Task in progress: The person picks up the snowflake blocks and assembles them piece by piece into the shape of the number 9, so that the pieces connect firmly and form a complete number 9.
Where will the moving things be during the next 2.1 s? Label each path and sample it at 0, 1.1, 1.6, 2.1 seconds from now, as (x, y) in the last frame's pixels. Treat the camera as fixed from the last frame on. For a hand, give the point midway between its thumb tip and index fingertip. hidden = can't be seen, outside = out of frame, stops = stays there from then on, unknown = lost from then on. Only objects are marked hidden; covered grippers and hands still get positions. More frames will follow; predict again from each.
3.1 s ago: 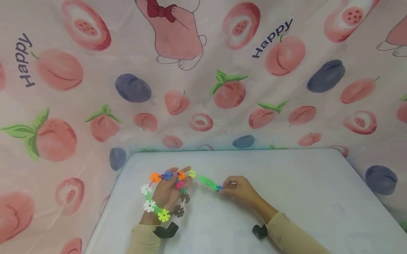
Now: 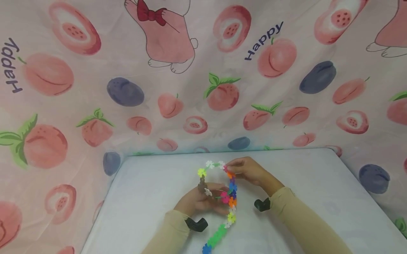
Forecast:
left hand: (229, 188) (213, 180) (211, 191) (208, 194)
right hand: (227, 168) (234, 166) (233, 173) (232, 176)

